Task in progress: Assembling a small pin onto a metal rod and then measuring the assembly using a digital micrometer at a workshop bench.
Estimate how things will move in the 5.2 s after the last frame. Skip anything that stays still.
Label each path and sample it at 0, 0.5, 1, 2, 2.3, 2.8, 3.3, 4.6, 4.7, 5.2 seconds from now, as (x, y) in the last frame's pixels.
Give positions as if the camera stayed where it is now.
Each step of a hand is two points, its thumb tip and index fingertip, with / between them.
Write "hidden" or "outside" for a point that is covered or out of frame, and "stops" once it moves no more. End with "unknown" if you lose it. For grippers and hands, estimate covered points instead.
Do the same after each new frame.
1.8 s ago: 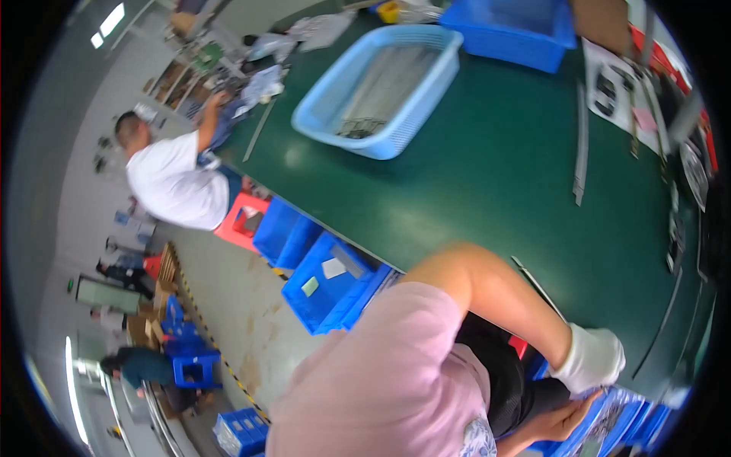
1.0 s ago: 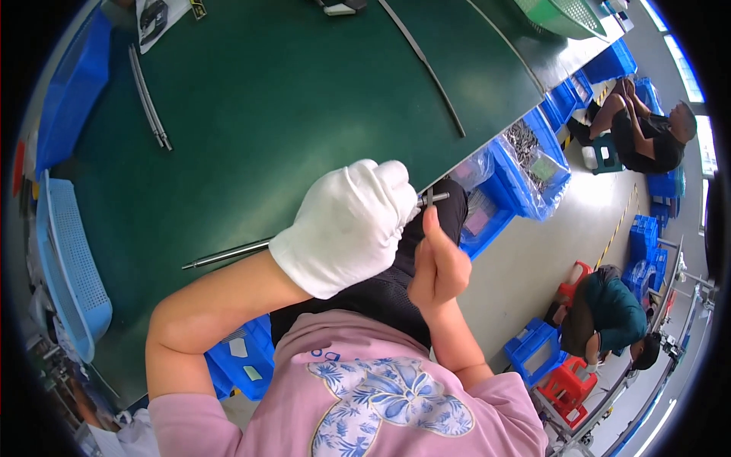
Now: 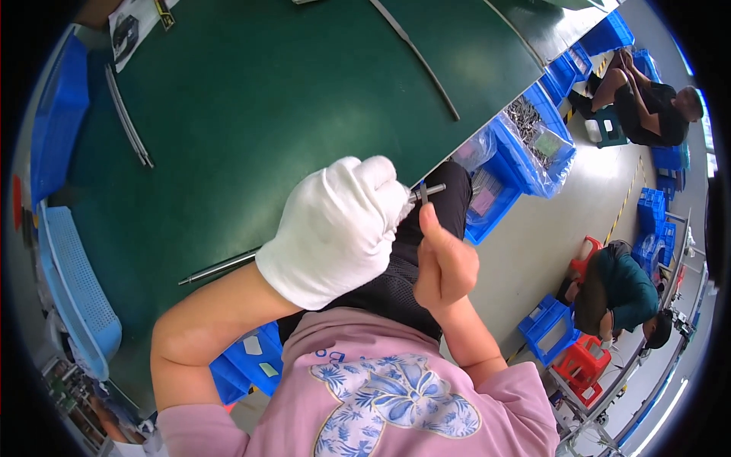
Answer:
long steel rod: (246, 257) (249, 258) (250, 255) (244, 260) (240, 260) (239, 259) (242, 255) (243, 250) (243, 251) (245, 237)
small flat needle file: (425, 198) (429, 197) (430, 202) (411, 205) (402, 187) (442, 241) (429, 221) (485, 194) (449, 166) (432, 173)
left hand: (389, 203)/(392, 201) (395, 204)/(383, 214) (388, 208)/(394, 205) (382, 205)/(382, 209) (376, 206)/(381, 203) (381, 208)/(383, 204) (379, 209)/(385, 207) (385, 204)/(387, 200) (384, 203)/(386, 199) (392, 206)/(387, 205)
right hand: (427, 229)/(424, 197) (447, 249)/(434, 206) (458, 249)/(436, 217) (418, 250)/(420, 206) (412, 237)/(408, 193) (430, 272)/(438, 242) (437, 259)/(436, 227) (471, 207)/(466, 186) (429, 190)/(430, 203) (412, 191)/(413, 211)

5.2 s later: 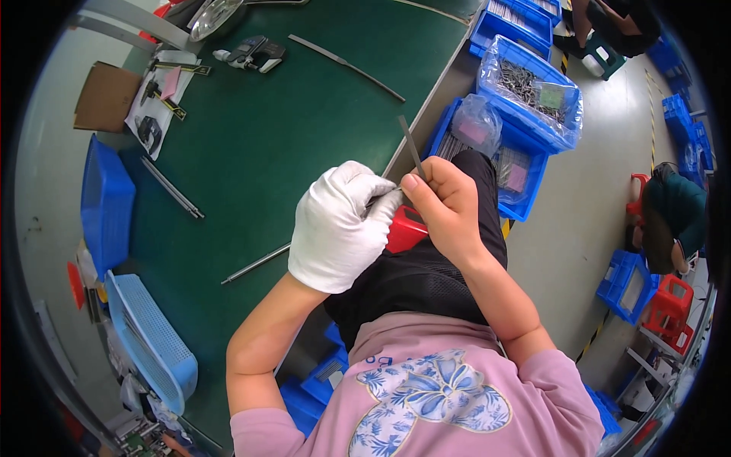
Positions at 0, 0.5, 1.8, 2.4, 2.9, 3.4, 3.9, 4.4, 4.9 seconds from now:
long steel rod: (281, 250) (263, 258) (279, 260) (281, 269) (279, 271) stops
small flat needle file: (416, 157) (428, 158) (410, 193) (402, 183) stops
left hand: (392, 195)/(385, 195) (377, 191)/(372, 187) (380, 203)/(375, 203) (385, 207)/(380, 204) (383, 208)/(380, 206) (382, 210)/(379, 205) (379, 207)/(377, 204) stops
right hand: (404, 177)/(415, 194) (409, 179)/(415, 189) (436, 228)/(415, 199) (435, 233)/(405, 189) (435, 224)/(402, 186) (435, 227)/(402, 189) (429, 225)/(399, 188) stops

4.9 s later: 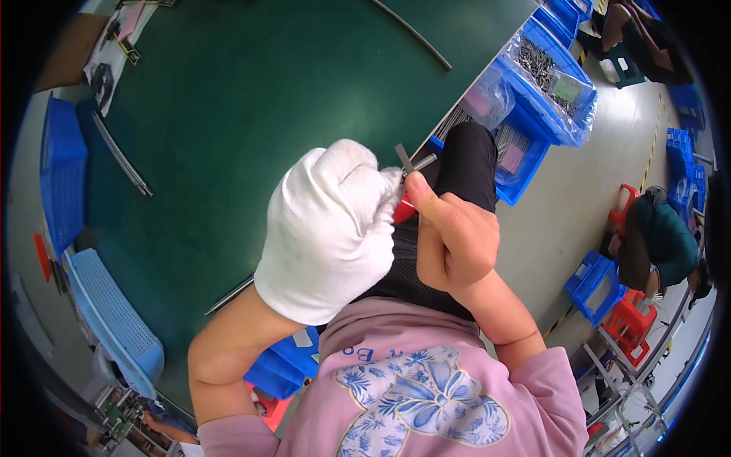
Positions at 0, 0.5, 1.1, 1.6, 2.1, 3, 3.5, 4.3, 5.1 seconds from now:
long steel rod: (247, 283) (246, 284) (249, 282) (250, 281) (253, 279) (252, 278) (249, 283) (249, 286) (266, 256)
small flat needle file: (407, 163) (406, 161) (418, 188) (421, 188) (424, 188) (411, 163) (406, 158) (418, 185) outside
left hand: (382, 196)/(380, 197) (384, 187)/(380, 191) (382, 199)/(381, 200) (384, 201)/(383, 203) (388, 194)/(385, 199) (387, 193)/(386, 199) (382, 191)/(382, 193) (386, 190)/(381, 197) (381, 176)/(374, 175)
right hand: (431, 222)/(413, 181) (427, 211)/(408, 174) (430, 226)/(416, 192) (434, 224)/(419, 187) (453, 230)/(432, 199) (440, 216)/(419, 176) (426, 208)/(411, 176) (441, 222)/(423, 183) (415, 19)/(431, 14)

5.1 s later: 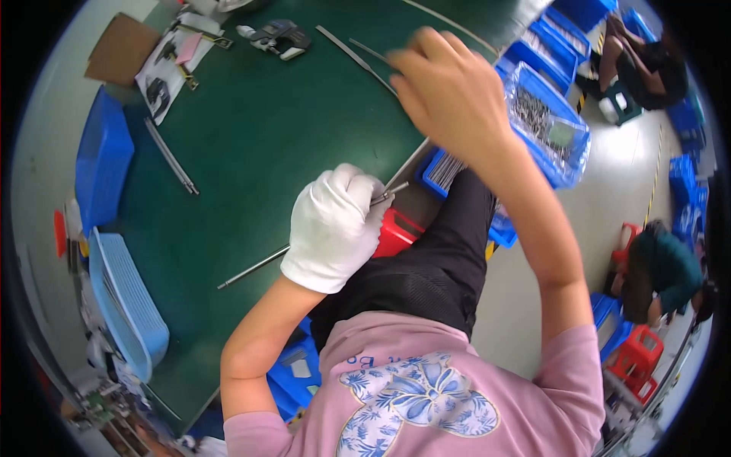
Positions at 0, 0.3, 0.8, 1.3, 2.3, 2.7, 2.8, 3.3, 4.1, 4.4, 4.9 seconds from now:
long steel rod: (282, 251) (287, 256) (305, 213) (234, 210) (172, 250) (213, 273) (221, 275) (229, 286) (247, 265) stops
digital micrometer: (280, 39) (280, 39) (280, 39) (280, 39) (266, 60) (357, 237) (367, 257) (379, 279) (351, 282) (344, 283) (343, 286)
left hand: (378, 201)/(371, 197) (389, 221)/(381, 218) (273, 175)/(271, 184) (247, 196)/(283, 211) (192, 229)/(227, 246) (233, 252)/(276, 284) (246, 256)/(288, 291) (261, 270)/(302, 294) (274, 248)/(311, 287) stops
right hand: (403, 82)/(416, 77) (399, 195)/(411, 203) (389, 177)/(415, 194) (332, 182)/(356, 202) (263, 68)/(294, 54) (423, 188)/(331, 192) (426, 218)/(346, 222) (471, 183)/(357, 272) (453, 189)/(332, 277) (430, 170)/(324, 275) (442, 169)/(325, 274)

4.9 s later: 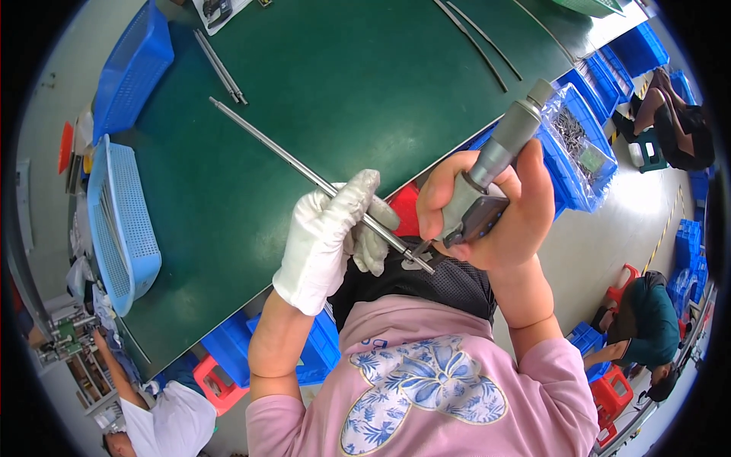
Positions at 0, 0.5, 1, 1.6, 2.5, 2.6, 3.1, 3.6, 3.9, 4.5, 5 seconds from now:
digital micrometer: (475, 200) (479, 200) (476, 200) (473, 194) (468, 189) (468, 189) (466, 192) (466, 195) (465, 194) (468, 193) (461, 195)
right hand: (549, 131)/(430, 198) (539, 129)/(432, 193) (547, 132)/(435, 193) (543, 133)/(438, 186) (512, 122)/(427, 180) (523, 125)/(433, 177) (521, 128)/(412, 185) (518, 129)/(414, 185) (515, 131)/(414, 183) (516, 127)/(416, 181) (507, 130)/(419, 181)

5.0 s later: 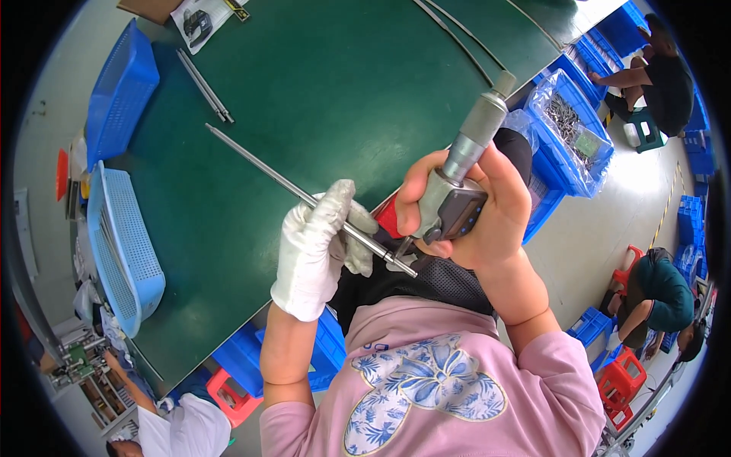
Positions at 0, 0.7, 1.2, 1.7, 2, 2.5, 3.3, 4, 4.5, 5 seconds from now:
long steel rod: (311, 201) (308, 202) (302, 200) (248, 176) (309, 188) (387, 222) (381, 172) (378, 178) (336, 183) (341, 178)
small flat needle file: (469, 33) (469, 33) (469, 33) (469, 33) (469, 33) (469, 33) (469, 33) (461, 28) (556, 117) (535, 155)
digital micrometer: (452, 200) (442, 200) (437, 196) (376, 25) (356, 6) (344, 5) stops
left hand: (334, 180)/(365, 225) (327, 183)/(354, 224) (321, 182)/(349, 223) (276, 237)/(299, 264) (292, 277)/(296, 313) (345, 254)/(338, 252) (426, 176)/(432, 161) (429, 170)/(436, 165) (446, 161)/(458, 146) (448, 166)/(453, 156)
right hand: (497, 126)/(409, 188) (494, 122)/(387, 190) (488, 116)/(386, 186) (341, 2)/(358, 17) outside (496, 161)/(491, 192) (473, 79)/(485, 80) (480, 41)/(490, 44) (541, 137)/(531, 145) (511, 197)/(528, 145)

